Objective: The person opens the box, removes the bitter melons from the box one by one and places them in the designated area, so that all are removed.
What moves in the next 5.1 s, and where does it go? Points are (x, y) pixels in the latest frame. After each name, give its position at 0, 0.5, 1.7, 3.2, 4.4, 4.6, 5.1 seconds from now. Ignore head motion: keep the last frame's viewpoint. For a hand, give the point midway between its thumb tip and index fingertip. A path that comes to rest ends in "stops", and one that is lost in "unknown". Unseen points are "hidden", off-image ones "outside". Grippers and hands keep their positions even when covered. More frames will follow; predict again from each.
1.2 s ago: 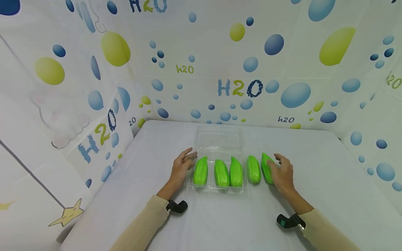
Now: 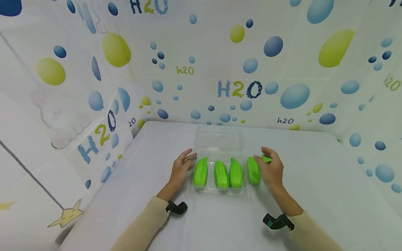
right hand: (254, 151) (237, 152) (214, 158) (211, 172) (210, 167) (210, 167) (210, 162)

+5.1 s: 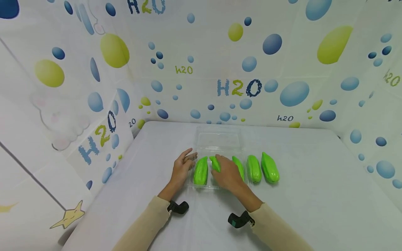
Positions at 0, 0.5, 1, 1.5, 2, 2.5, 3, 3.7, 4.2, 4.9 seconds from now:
green bitter melon: (218, 168) (219, 164) (221, 161) (224, 159) (230, 155) (241, 152) (251, 152) (271, 151) (278, 154) (283, 158)
right hand: (210, 162) (211, 158) (215, 155) (217, 153) (225, 150) (234, 148) (244, 148) (265, 146) (272, 148) (277, 153)

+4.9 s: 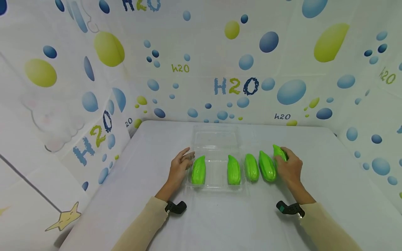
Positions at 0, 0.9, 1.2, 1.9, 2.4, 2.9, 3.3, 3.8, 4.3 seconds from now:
green bitter melon: (281, 157) (277, 161) (276, 162) stops
right hand: (275, 151) (271, 155) (271, 155) (276, 154) (277, 154) (277, 154) (276, 155) (278, 151) (257, 145)

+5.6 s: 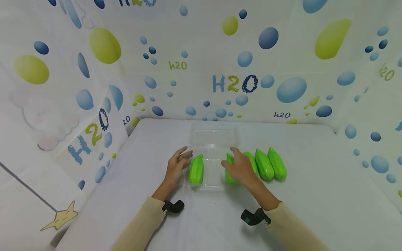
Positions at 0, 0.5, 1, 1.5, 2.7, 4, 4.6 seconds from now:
green bitter melon: (231, 169) (228, 167) (226, 165) (226, 161) (252, 151) (289, 156) (287, 160)
right hand: (222, 154) (220, 161) (219, 166) (219, 157) (244, 147) (282, 151) (287, 150)

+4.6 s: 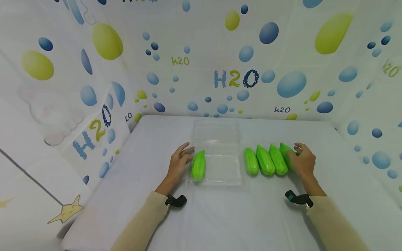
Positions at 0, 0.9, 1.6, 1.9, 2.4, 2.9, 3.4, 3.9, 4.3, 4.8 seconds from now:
green bitter melon: (199, 165) (199, 165) (199, 165) (199, 165) (199, 165) (197, 165) (197, 164) (200, 159) (208, 153) (221, 142)
right hand: (288, 147) (279, 141) (237, 138) (220, 144) (203, 156) (197, 159) (194, 159) (195, 153) (203, 146) (217, 135)

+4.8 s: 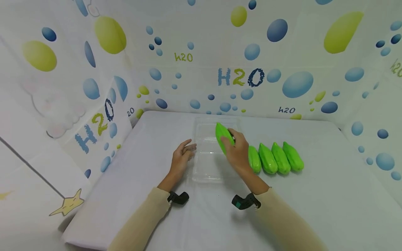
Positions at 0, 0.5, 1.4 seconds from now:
green bitter melon: (225, 139) (247, 140) (288, 141)
right hand: (220, 132) (243, 133) (284, 135)

